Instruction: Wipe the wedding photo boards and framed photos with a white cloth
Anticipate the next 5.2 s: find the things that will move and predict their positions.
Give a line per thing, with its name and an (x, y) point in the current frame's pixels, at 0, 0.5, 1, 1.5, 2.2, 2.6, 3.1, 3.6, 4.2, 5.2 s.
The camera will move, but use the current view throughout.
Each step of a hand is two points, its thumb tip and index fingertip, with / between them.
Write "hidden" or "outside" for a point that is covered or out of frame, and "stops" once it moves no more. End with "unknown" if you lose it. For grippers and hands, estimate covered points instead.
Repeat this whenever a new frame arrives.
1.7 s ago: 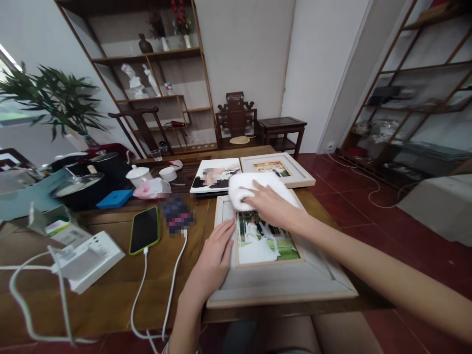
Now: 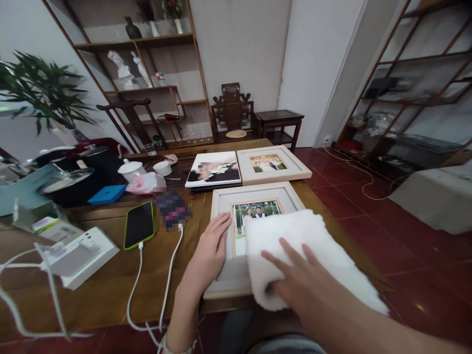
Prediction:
white fluffy cloth: (301, 260) (275, 192) (263, 251) (322, 217) (251, 194) (301, 186) (295, 197) (335, 270) (291, 195) (284, 189)
left hand: (228, 230)/(235, 219) (218, 228)/(223, 211) (218, 226)/(220, 209) (232, 235)/(236, 221) (232, 235)/(235, 219) (232, 235)/(236, 218) (233, 233)/(235, 217) (231, 232)/(236, 218) stops
right hand: (285, 295)/(268, 293) (272, 204)/(251, 201) (236, 281)/(232, 278) (354, 224)/(329, 224) (254, 208)/(236, 209) (308, 193)/(290, 196) (296, 212)/(276, 210) (332, 306)/(305, 296) (287, 212)/(268, 206) (283, 206)/(263, 198)

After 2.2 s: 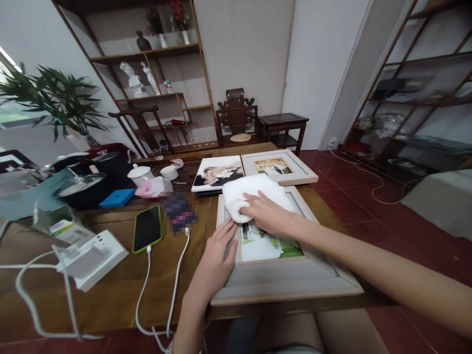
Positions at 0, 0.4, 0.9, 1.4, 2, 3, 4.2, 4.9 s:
white fluffy cloth: (256, 199) (307, 190) (301, 202) (345, 278) (297, 199) (289, 193) (280, 202) (287, 245)
right hand: (259, 213)/(242, 214) (314, 198)/(296, 201) (302, 217)/(282, 215) (343, 316)/(314, 304) (293, 217)/(273, 210) (289, 210)/(268, 203) (280, 221)/(258, 216) (279, 284)/(260, 273)

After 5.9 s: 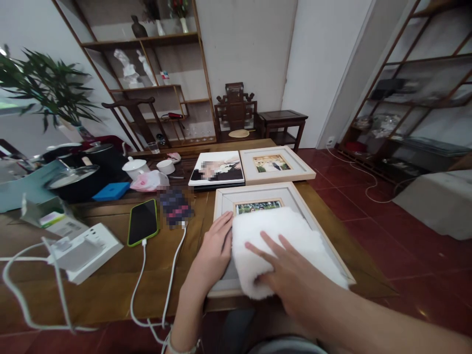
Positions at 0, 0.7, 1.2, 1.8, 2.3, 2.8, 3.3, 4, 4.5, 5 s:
white fluffy cloth: (280, 251) (256, 221) (282, 257) (316, 156) (295, 200) (315, 243) (299, 194) (301, 202) (300, 219) (305, 229)
left hand: (232, 232)/(237, 217) (224, 224)/(221, 204) (231, 228)/(234, 215) (235, 234)/(237, 216) stops
right hand: (275, 296)/(253, 282) (237, 248)/(228, 238) (260, 301)/(250, 289) (342, 186)/(320, 190) (305, 219)/(280, 218) (332, 277)/(292, 265) (300, 210)/(280, 207) (305, 219)/(280, 213) (305, 242)/(281, 242) (312, 255)/(282, 247)

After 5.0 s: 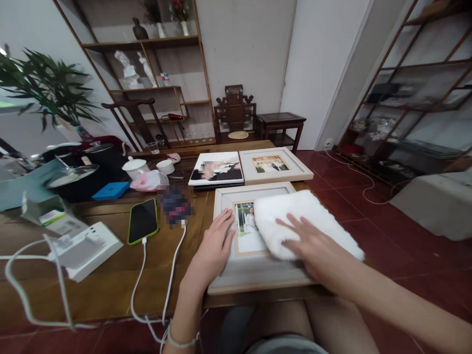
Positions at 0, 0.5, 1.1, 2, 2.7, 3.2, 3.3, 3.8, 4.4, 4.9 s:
white fluffy cloth: (302, 227) (298, 203) (292, 227) (282, 207) (276, 193) (313, 277) (306, 268) (282, 185) (295, 266) (263, 190)
right hand: (309, 253)/(280, 245) (296, 226)/(273, 221) (286, 256)/(263, 241) unknown

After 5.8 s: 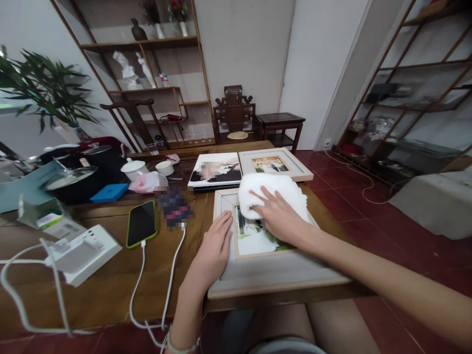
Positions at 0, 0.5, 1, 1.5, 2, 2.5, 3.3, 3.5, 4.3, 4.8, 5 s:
white fluffy cloth: (271, 198) (255, 225) (349, 247) (258, 179) (287, 192) (289, 192) (322, 261) (308, 232) (338, 277) (296, 201) (292, 194)
left hand: (231, 231)/(236, 217) (219, 234)/(222, 208) (232, 235)/(237, 220) (234, 233)/(236, 218) stops
right hand: (272, 218)/(249, 209) (247, 258)/(235, 252) (335, 274)/(309, 278) (261, 194)/(245, 195) (281, 202)/(270, 208) (299, 199)/(279, 200) (343, 292)/(315, 299) (325, 258)/(292, 256) (318, 300)/(303, 301) (297, 219)/(273, 209) (289, 211)/(270, 207)

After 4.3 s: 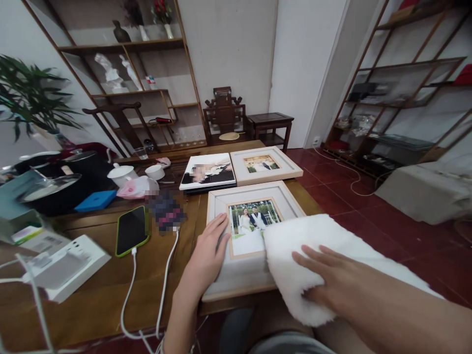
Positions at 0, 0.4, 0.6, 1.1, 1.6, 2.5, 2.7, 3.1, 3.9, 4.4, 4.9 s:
white fluffy cloth: (330, 267) (288, 197) (283, 190) (317, 266) (284, 185) (279, 217) (269, 196) (286, 246) (268, 184) (291, 278) (268, 229)
right hand: (312, 292)/(298, 295) (289, 214)/(266, 206) (282, 207)/(263, 204) (296, 302)/(288, 298) (280, 201)/(266, 194) (274, 243)/(254, 233) (267, 217)/(250, 211) (286, 285)/(267, 281) (281, 203)/(254, 197) (285, 318)/(270, 316) (284, 257)/(256, 257)

